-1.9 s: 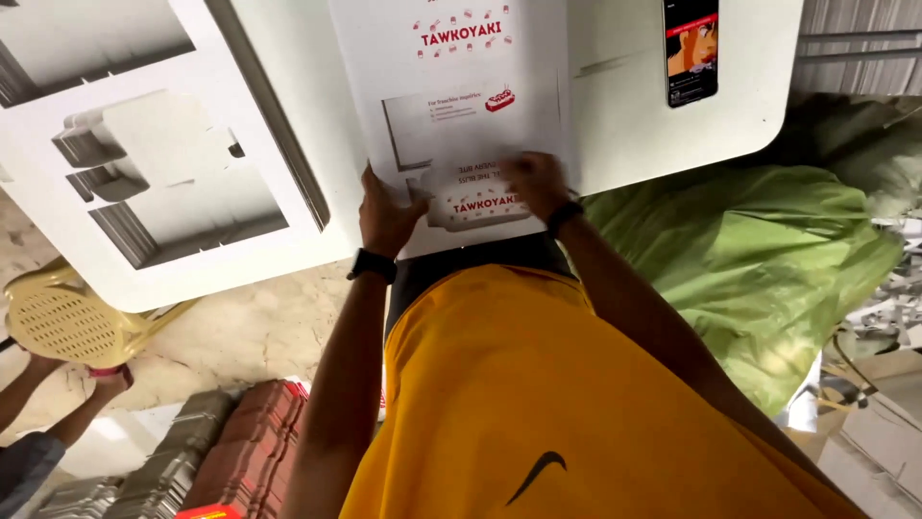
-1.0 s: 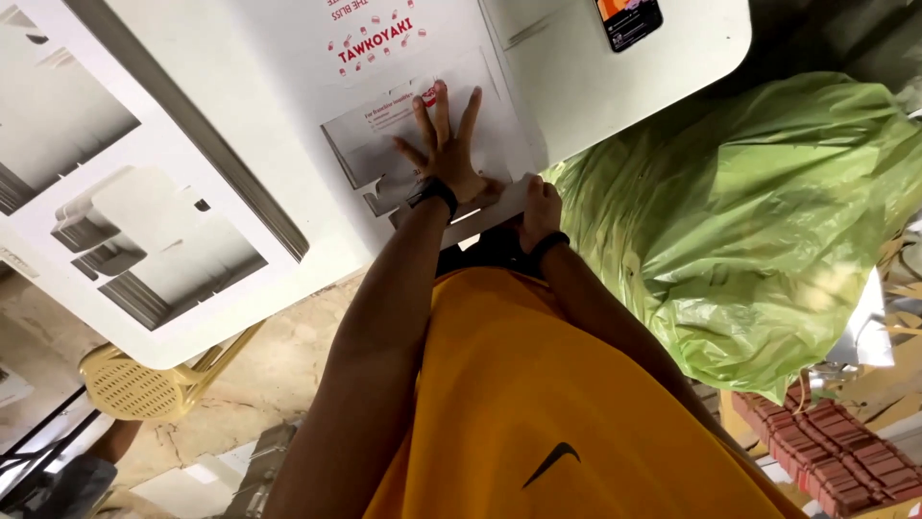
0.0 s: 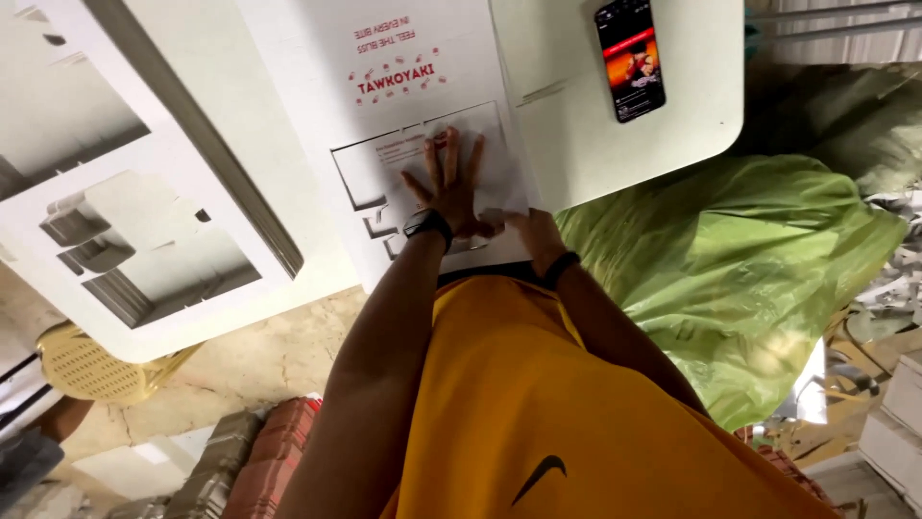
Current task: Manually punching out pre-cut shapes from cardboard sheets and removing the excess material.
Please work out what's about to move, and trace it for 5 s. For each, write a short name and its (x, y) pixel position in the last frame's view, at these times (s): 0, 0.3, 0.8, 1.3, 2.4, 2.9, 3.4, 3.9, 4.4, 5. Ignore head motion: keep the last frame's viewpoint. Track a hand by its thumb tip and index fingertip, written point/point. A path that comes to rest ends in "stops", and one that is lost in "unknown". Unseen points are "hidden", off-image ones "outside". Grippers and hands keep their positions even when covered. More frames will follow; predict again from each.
bunch of printed TAWKOYAKI box blanks: (428, 180) (431, 185) (437, 192) (434, 192) (418, 188) (420, 188) (414, 193) (420, 188) stops
left hand: (489, 236)/(478, 140) (493, 231)/(481, 143) (494, 230)/(481, 140) (484, 230)/(478, 139) (492, 148)/(377, 122) (494, 144)/(378, 126) (488, 142)/(377, 126) (498, 184)/(404, 124) (505, 199)/(419, 129) (505, 200)/(421, 129)
right hand: (488, 211)/(493, 212) (521, 184)/(494, 209) (523, 181)/(502, 207) (515, 193)/(521, 212) (485, 184)/(514, 199) (493, 146)/(507, 135) (485, 156)/(497, 147) (505, 179)/(516, 180) (504, 184)/(519, 186) (508, 186)/(523, 189)

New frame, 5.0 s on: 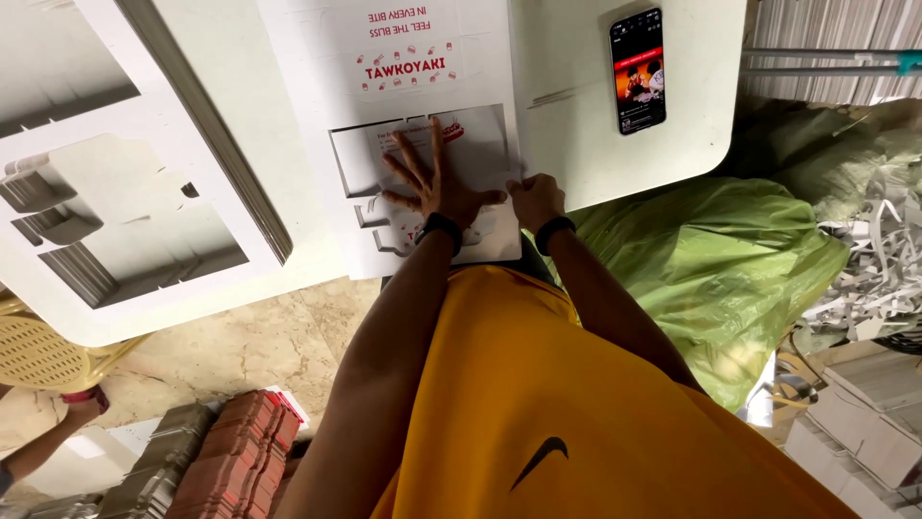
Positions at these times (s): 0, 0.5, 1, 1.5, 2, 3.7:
left hand: (507, 199)/(432, 120) (509, 200)/(433, 119) (507, 194)/(434, 120) (496, 191)/(433, 120) (497, 199)/(433, 121) (460, 263)/(456, 238)
right hand: (507, 185)/(520, 189) (507, 186)/(515, 205) (489, 179)/(507, 203) (483, 180)/(513, 200) (486, 186)/(512, 209) (463, 239)/(464, 219)

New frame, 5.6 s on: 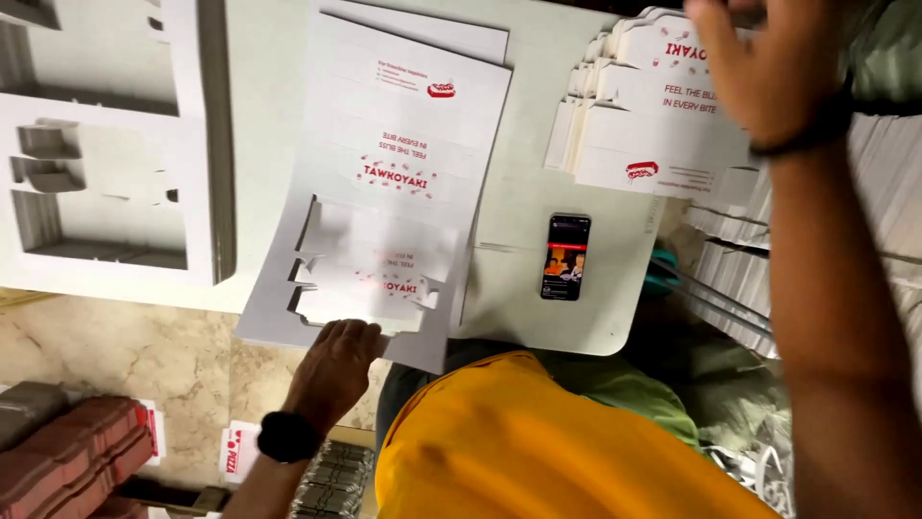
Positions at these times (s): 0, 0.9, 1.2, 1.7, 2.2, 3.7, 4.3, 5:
batch of white TAWKOYAKI die-cut sheets: (392, 185) hidden (450, 274) (280, 302) (301, 337) (351, 268) (323, 264) (355, 242)
bunch of printed TAWKOYAKI box blanks: (677, 101) hidden hidden (590, 227) stops
right hand: outside/(730, 11) (535, 336)/(616, 293) (529, 340)/(550, 326) (479, 401)/(523, 417) (388, 415)/(410, 442) (496, 410)/(534, 390) (466, 395)/(480, 384) (453, 370)/(460, 339)

